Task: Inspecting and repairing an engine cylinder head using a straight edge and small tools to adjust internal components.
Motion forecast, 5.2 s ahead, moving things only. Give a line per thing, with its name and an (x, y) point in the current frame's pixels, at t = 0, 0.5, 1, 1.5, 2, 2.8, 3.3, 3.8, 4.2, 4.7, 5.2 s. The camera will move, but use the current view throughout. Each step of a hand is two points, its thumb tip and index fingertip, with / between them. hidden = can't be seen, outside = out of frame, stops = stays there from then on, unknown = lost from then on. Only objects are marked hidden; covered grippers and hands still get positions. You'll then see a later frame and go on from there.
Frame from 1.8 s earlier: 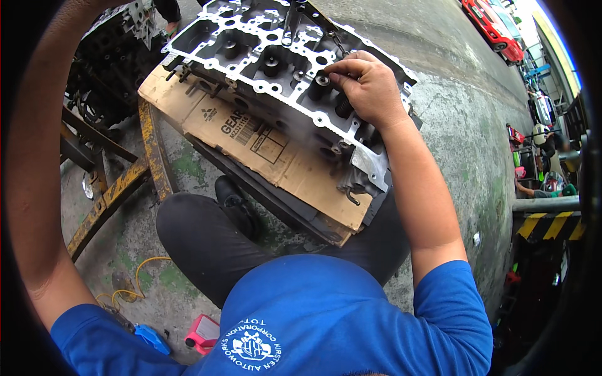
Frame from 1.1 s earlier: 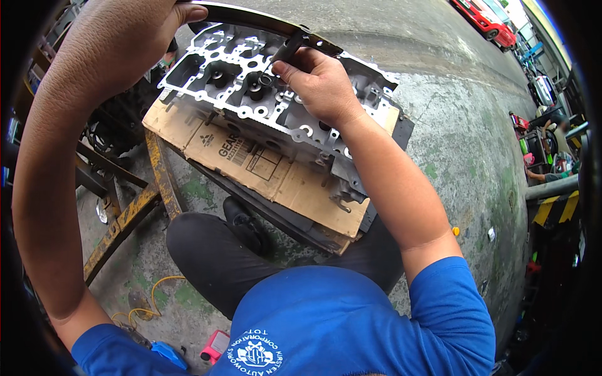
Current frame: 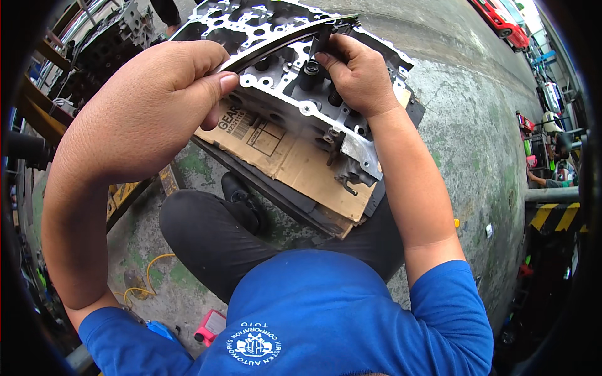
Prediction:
long metal valve spring compressor lever: (275, 44) (265, 53) (268, 45) (269, 44) (272, 44) (269, 47) (265, 49) (273, 48) (282, 60) stops
left hand: (226, 76)/(219, 98) (198, 108)/(209, 99) (195, 94)/(211, 87) (201, 90)/(215, 88) (197, 95)/(209, 92) (198, 93)/(210, 91) (198, 91)/(205, 100) (200, 87)/(204, 94) (199, 111)/(203, 109) (199, 108)/(202, 105) (206, 106)/(208, 102)
right hand: (320, 56)/(320, 43) (318, 60)/(320, 46) (318, 60)/(318, 46) (320, 60)/(320, 44) (336, 53)/(342, 42) (363, 73)/(370, 67) (356, 80)/(360, 74) (352, 89)/(353, 84) (350, 93)/(351, 88) (342, 98)/(341, 85) (313, 109)/(317, 78)

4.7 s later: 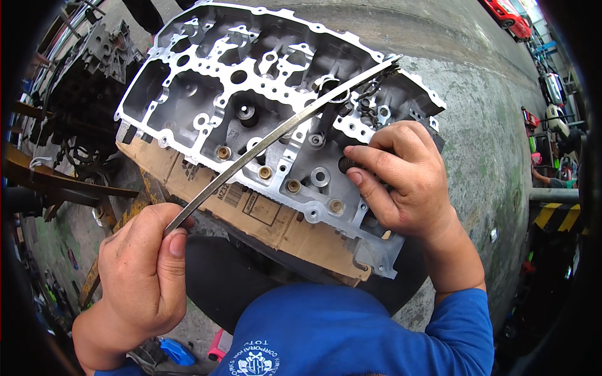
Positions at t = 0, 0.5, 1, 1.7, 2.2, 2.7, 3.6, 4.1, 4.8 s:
long metal valve spring compressor lever: (277, 133) (277, 136) (279, 149) (277, 142) (278, 143) (272, 130) (241, 84) (265, 116) (269, 126)
thin metal pick: hidden hidden hidden hidden hidden hidden (418, 190) (417, 185) (423, 143)
left hand: (175, 231)/(178, 218) (183, 227)/(184, 217) (185, 233)/(193, 225) (193, 219)/(195, 217) (212, 220)/(204, 219) (204, 206)/(193, 206) (171, 199)/(176, 185) (190, 205)/(183, 206) (198, 200)/(210, 166)
right hand: (358, 172)/(358, 157) (321, 188)/(326, 141) (323, 174)/(327, 141) (330, 169)/(326, 139) (324, 164)/(327, 143) (327, 166)/(326, 137) (440, 193)/(440, 187) (417, 186)/(421, 191) (450, 146)/(450, 132)

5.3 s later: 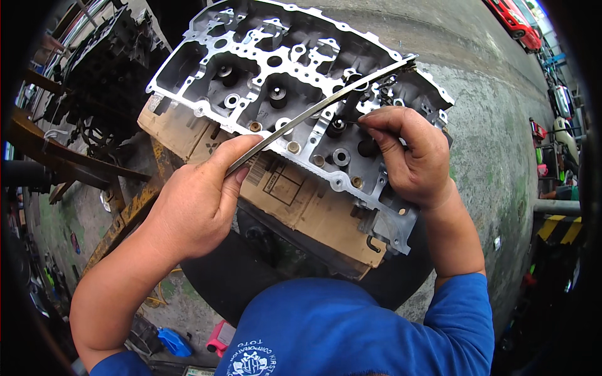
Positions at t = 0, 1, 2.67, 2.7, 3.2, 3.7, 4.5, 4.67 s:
long metal valve spring compressor lever: (309, 113) (310, 116) (277, 62) (262, 54) (232, 59) (239, 67) stops
thin metal pick: (356, 122) (347, 126) (453, 216) (455, 219) (439, 152) hidden hidden hidden
left hand: (241, 169)/(255, 136) (245, 166)/(261, 131) (171, 104)/(155, 131) (150, 89)/(134, 123) (167, 64)/(163, 47) (190, 205)/(186, 198) (115, 177)/(130, 177) (123, 184)/(129, 180)
right hand: (376, 131)/(372, 123) (376, 142)/(360, 131) (463, 206)/(459, 192) (463, 209)/(458, 197) (428, 158)/(429, 138) (442, 121)/(437, 114) (410, 216)/(409, 216) (401, 214)/(400, 212)

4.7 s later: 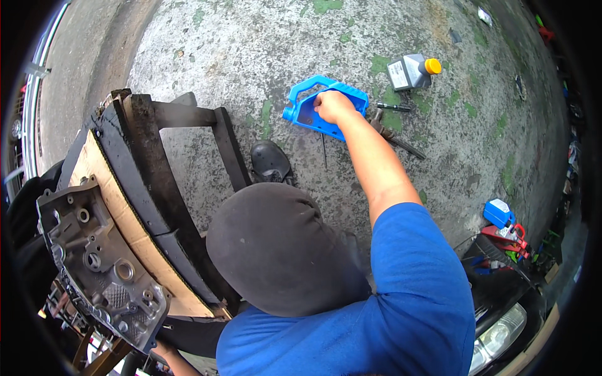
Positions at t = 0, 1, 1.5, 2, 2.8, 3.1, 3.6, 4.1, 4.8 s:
tiny metal valve keeper: hidden hidden hidden (236, 271) (164, 365) (153, 364) (83, 272) (83, 249) (84, 252)
left hand: (140, 334)/(143, 325) (150, 325)/(152, 317) (130, 300)/(137, 289) (149, 307)/(155, 299) (169, 363)/(164, 361) (156, 363)/(151, 358) (143, 333)/(141, 332) (152, 340)/(149, 341) (152, 339)/(149, 337)
right hand: (313, 109)/(313, 107) (312, 105)/(322, 107) (322, 123)/(322, 119) (250, 276)/(234, 261) (171, 372)/(164, 370) (158, 370)/(152, 367) (83, 274)/(78, 268) (84, 256)/(83, 243) (84, 259)/(83, 246)

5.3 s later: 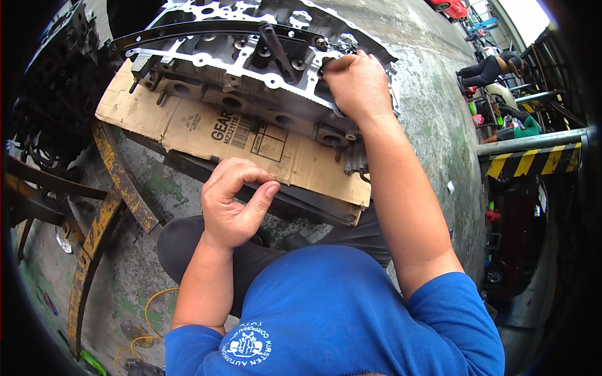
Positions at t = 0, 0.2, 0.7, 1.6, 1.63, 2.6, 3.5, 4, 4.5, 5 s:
long metal valve spring compressor lever: (214, 26) (214, 26) (214, 26) (214, 26) (214, 26) (248, 3) (315, 31) (308, 51) (303, 55) (296, 57)
right hand: (331, 76)/(325, 71) (331, 76)/(325, 71) (330, 79)/(331, 71) (368, 71)/(366, 63) (382, 70)/(381, 63) (409, 90)/(400, 79) (333, 73)/(335, 64) (328, 73)/(332, 63) (325, 74)/(329, 64) (325, 75)/(324, 61)

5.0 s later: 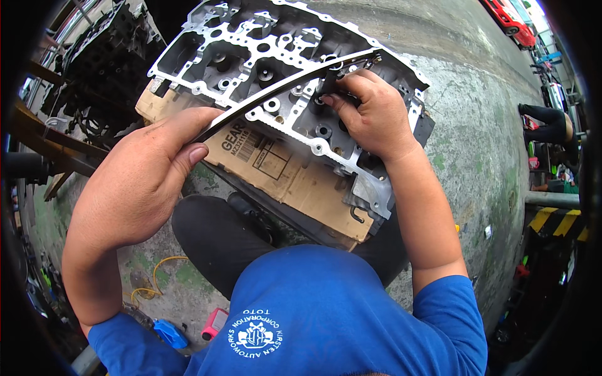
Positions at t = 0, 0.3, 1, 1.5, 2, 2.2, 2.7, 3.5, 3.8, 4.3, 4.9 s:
long metal valve spring compressor lever: (280, 86) (288, 83) (294, 87) (292, 81) (290, 83) (290, 82) (293, 80) (291, 81) (292, 86) (289, 83) (290, 80)
left hand: (196, 145)/(217, 118) (209, 136)/(222, 113) (218, 142)/(225, 127) (214, 132)/(220, 124) (219, 129)/(218, 124) (220, 130)/(218, 126) (228, 124)/(214, 127) (225, 128)/(216, 124) (227, 130)/(213, 130) (223, 126)/(215, 125) (224, 123)/(216, 122)
right hand: (330, 100)/(334, 83) (377, 89)/(380, 76) (364, 83)/(365, 71) (367, 81)/(365, 67) (383, 84)/(382, 71) (375, 86)/(376, 74) (406, 81)/(392, 76) (330, 100)/(334, 84) (331, 102)/(337, 84) (332, 102)/(335, 84) (371, 99)/(366, 86)

